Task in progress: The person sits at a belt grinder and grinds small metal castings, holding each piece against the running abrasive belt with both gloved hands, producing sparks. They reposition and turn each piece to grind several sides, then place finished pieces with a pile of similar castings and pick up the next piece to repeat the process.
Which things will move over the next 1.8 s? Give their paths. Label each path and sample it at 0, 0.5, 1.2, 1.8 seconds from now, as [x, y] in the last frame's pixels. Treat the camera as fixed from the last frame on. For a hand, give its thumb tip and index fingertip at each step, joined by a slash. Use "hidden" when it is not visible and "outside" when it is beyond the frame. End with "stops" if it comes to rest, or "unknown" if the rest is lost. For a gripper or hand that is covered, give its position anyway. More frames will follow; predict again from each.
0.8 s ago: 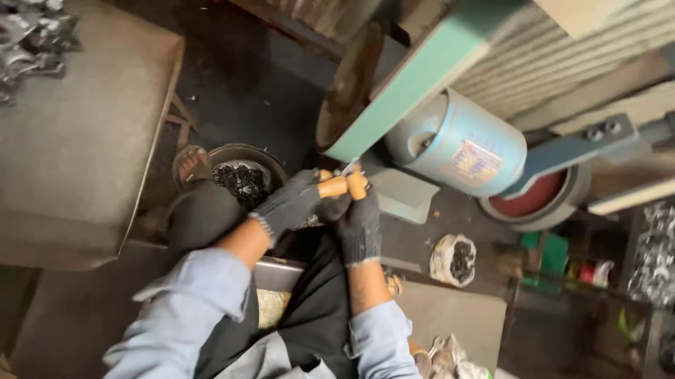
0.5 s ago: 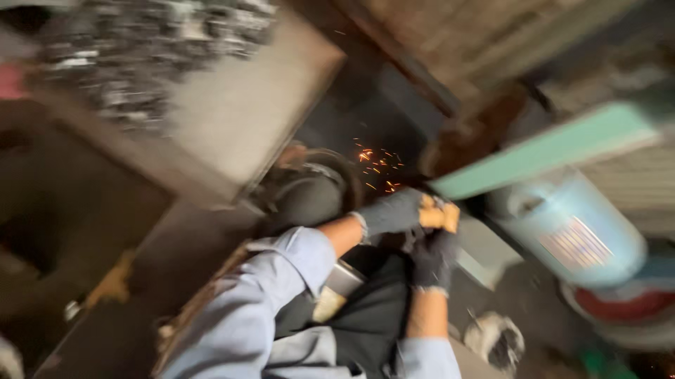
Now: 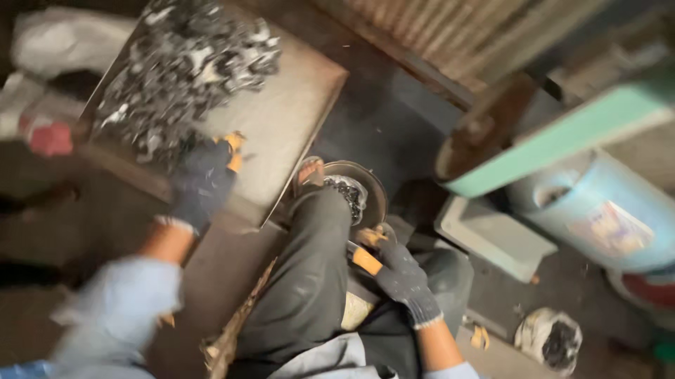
small metal casting: hidden [417, 245] [433, 198] [463, 215]
left hand: [236, 161]/[240, 147] [403, 262]/[414, 229] [423, 204]/[431, 198] [441, 228]/[444, 217]
right hand: [364, 255]/[368, 237] [432, 243]/[416, 237] [433, 208]/[426, 207] [463, 223]/[467, 207]

